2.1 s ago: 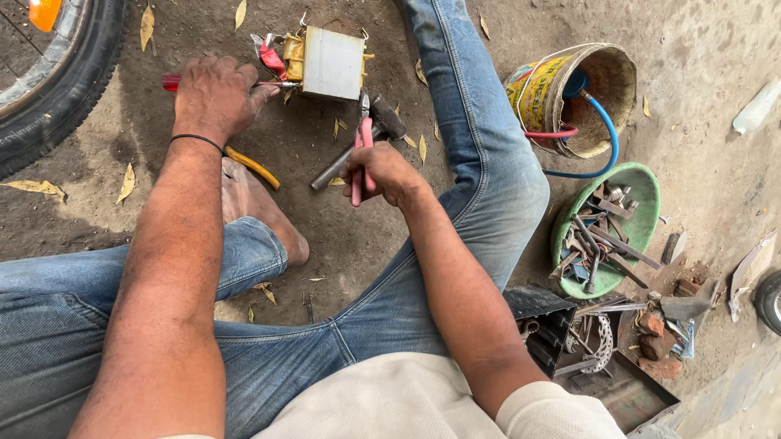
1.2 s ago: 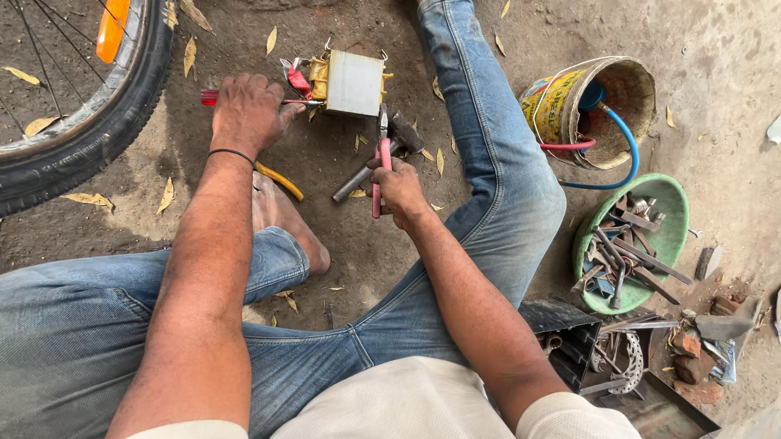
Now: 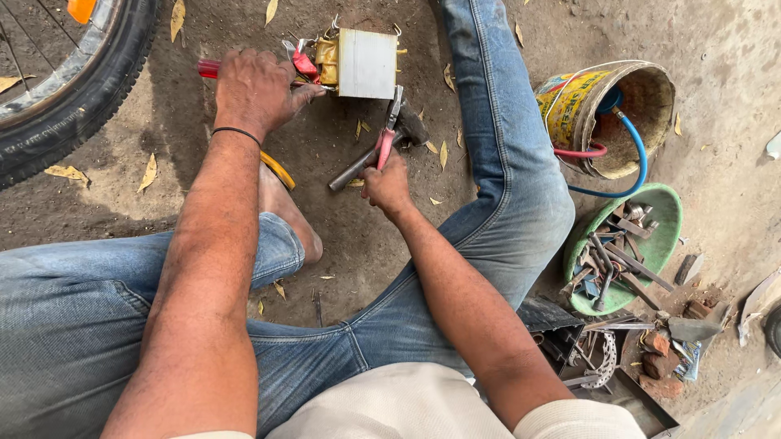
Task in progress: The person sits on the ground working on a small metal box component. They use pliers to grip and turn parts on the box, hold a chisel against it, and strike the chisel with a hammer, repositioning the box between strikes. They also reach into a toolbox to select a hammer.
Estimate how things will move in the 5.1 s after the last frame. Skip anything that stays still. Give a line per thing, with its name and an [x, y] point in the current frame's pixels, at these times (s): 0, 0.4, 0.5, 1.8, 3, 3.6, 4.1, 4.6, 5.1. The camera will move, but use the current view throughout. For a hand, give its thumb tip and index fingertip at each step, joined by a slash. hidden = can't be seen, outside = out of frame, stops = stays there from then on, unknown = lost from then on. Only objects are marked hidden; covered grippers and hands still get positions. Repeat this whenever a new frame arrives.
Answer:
pink-handled pliers: [387, 137] [389, 138] [389, 139] [393, 136] [391, 141] [394, 139] [395, 126] [412, 124] [451, 95]
red-handled screwdriver: [259, 77] [262, 86] [264, 89] [268, 80] [268, 86] [280, 54] [311, 75] [318, 82] [316, 81]
left hand: [322, 94]/[280, 77] [322, 98]/[285, 86] [321, 98]/[285, 87] [327, 91]/[286, 75] [299, 86]/[292, 76] outside/[298, 7] outside outside/[345, 7] outside
right hand: [370, 165]/[374, 150] [368, 174]/[365, 154] [367, 177]/[362, 153] [379, 169]/[378, 162] [375, 158]/[375, 155] [376, 150]/[378, 154] [388, 133]/[395, 124] [380, 124]/[390, 116] [422, 96]/[428, 99]

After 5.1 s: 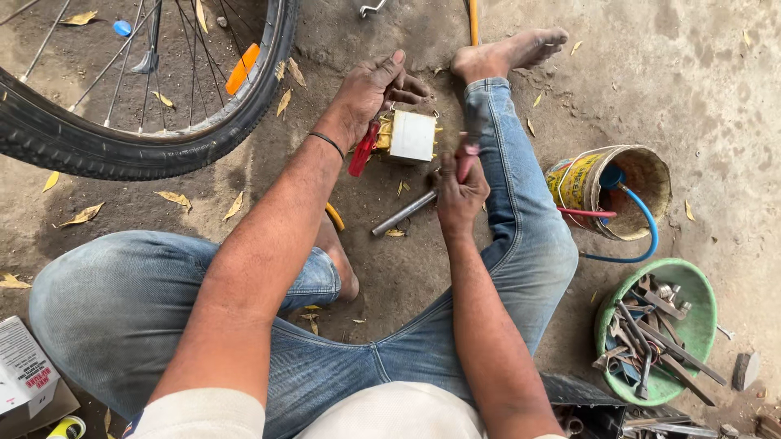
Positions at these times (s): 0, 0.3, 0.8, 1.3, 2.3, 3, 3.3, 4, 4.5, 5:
pink-handled pliers: [467, 149] [461, 147] [414, 159] [435, 146] [364, 226] stops
red-handled screwdriver: [369, 139] [372, 138] [365, 142] [367, 132] [433, 154] [380, 126] [434, 166] [416, 171] [405, 173] [397, 191]
left hand: [401, 51]/[399, 84] [409, 49]/[403, 85] [408, 49]/[404, 83] [407, 39]/[417, 71] [441, 100]/[449, 113] [376, 59]/[390, 75] [424, 122]/[414, 116] [396, 169]/[385, 162] [384, 164]/[366, 152] [382, 187]/[368, 178]
right hand: [445, 161]/[450, 165] [437, 159]/[441, 165] [418, 172]/[426, 168] [423, 161]/[432, 167] [443, 148]/[428, 151] [394, 167]/[385, 181] [437, 144]/[428, 136] [409, 176]/[405, 164] [403, 185]/[411, 168] [393, 200]/[402, 182]

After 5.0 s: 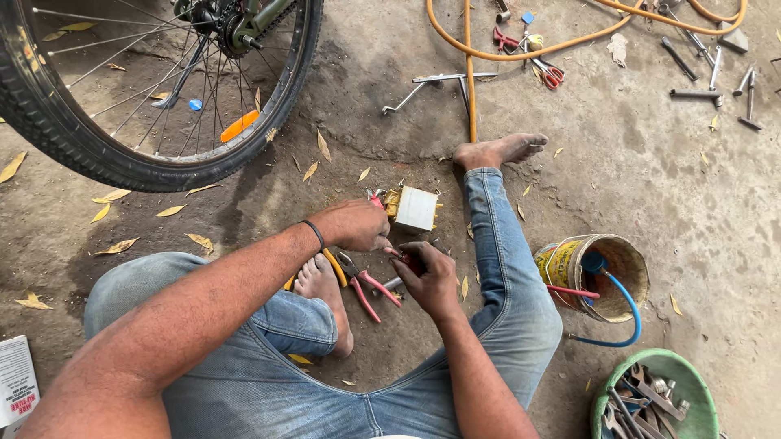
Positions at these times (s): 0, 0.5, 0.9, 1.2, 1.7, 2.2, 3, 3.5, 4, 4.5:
red-handled screwdriver: [398, 255] [402, 261] [407, 258] [403, 256] [400, 218] [402, 220] [405, 217] [380, 230] [373, 219] [332, 202]
left hand: [385, 250]/[374, 241] [392, 264]/[382, 257] [395, 251]/[388, 247] [392, 248]/[381, 241] [414, 210]/[411, 212] [411, 229]/[403, 231] [408, 225]/[397, 223] [386, 236]/[387, 233] [398, 229]/[383, 224] [354, 212]/[344, 204]
right hand: [394, 262]/[404, 247] [390, 266]/[397, 253] [393, 264]/[403, 251] [386, 263]/[396, 250] [397, 239]/[400, 233] [398, 238]/[399, 241] [399, 237]/[398, 232] [416, 227]/[413, 222] [423, 227]/[412, 227] [386, 239]/[389, 234]

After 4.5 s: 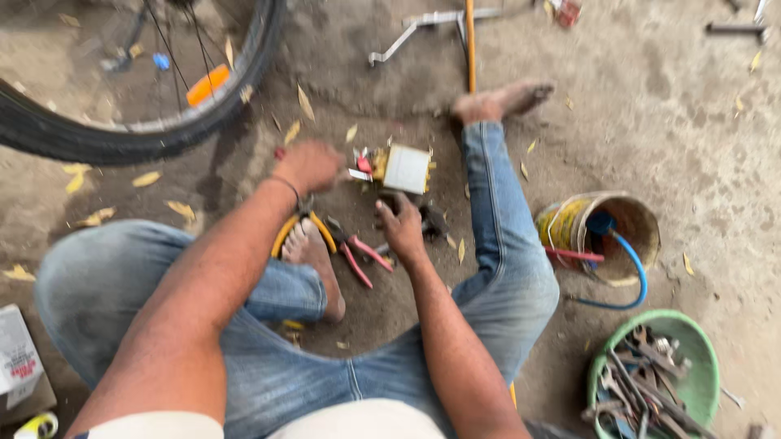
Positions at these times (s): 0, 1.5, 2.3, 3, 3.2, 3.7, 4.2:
pink-handled pliers: [353, 250] [353, 250] [349, 251] [295, 255] [330, 285] [421, 188] [452, 205]
red-handled screwdriver: [320, 163] [333, 178] [331, 185] [323, 179] [322, 178] [312, 179] [326, 178]
left hand: [344, 174]/[333, 166] [355, 190]/[348, 178] [352, 191]/[344, 184] [346, 189]/[335, 181] [346, 187]/[335, 179] [344, 193]/[331, 183] [359, 188]/[342, 178]
right hand: [377, 202]/[381, 196] [365, 237]/[374, 236] [353, 278]/[368, 254] [340, 342]/[363, 320] [343, 271]/[357, 248] [429, 281]/[430, 253] [433, 212]/[430, 214]

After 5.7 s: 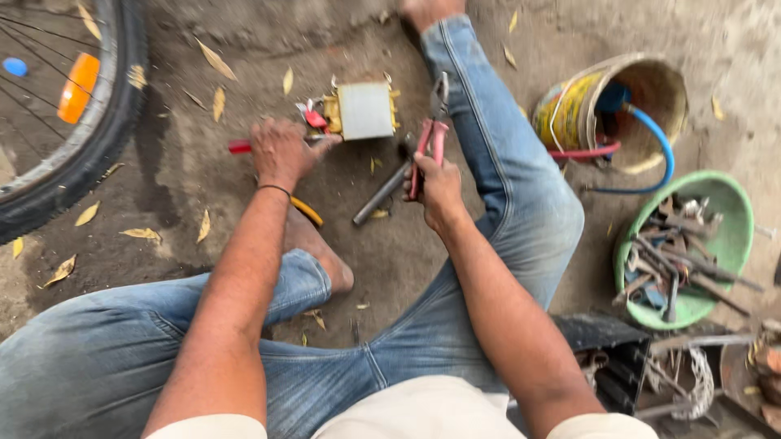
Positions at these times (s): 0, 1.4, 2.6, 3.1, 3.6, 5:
pink-handled pliers: [432, 132] [406, 167] [404, 172] [403, 168] [403, 169] [229, 131]
red-handled screwdriver: [281, 143] [286, 141] [288, 144] [287, 143] [287, 138] [277, 127]
left hand: [340, 142]/[300, 138] [304, 144]/[300, 134] [324, 148]/[303, 144] [325, 143]/[305, 141] [329, 143]/[307, 136] [345, 124]/[317, 99]
right hand: [417, 154]/[414, 163] [390, 193]/[397, 203] [377, 210]/[393, 221] [377, 203]/[390, 212] [378, 206]/[392, 214] [267, 138]/[235, 108]

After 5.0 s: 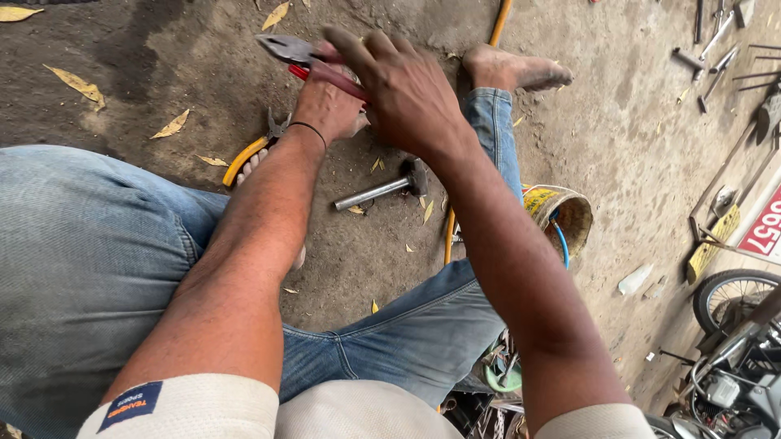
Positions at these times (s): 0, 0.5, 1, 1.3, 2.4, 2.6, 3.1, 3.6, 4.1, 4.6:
pink-handled pliers: [320, 63] [277, 58] [342, 52] [436, 182] [444, 172] [403, 184] [406, 181] [397, 186] stops
red-handled screwdriver: [307, 77] [313, 81] [337, 102] [332, 109] [310, 102] [313, 100] [314, 105] [309, 113] [311, 103] [314, 103]
left hand: [373, 117]/[360, 80] [375, 119]/[362, 90] [373, 129]/[345, 105] [370, 133]/[335, 114] [350, 125]/[321, 105] [354, 124]/[324, 101] [356, 125]/[326, 103] [351, 133]/[320, 117] [349, 127]/[326, 107] [351, 126]/[329, 106]
right hand: [350, 94]/[346, 50] [283, 54]/[306, 41] [374, 78]/[363, 45] [424, 202]/[435, 190] [419, 186]/[410, 182] [388, 204]/[386, 203] [381, 204]/[388, 202] [373, 217]/[376, 206] stops

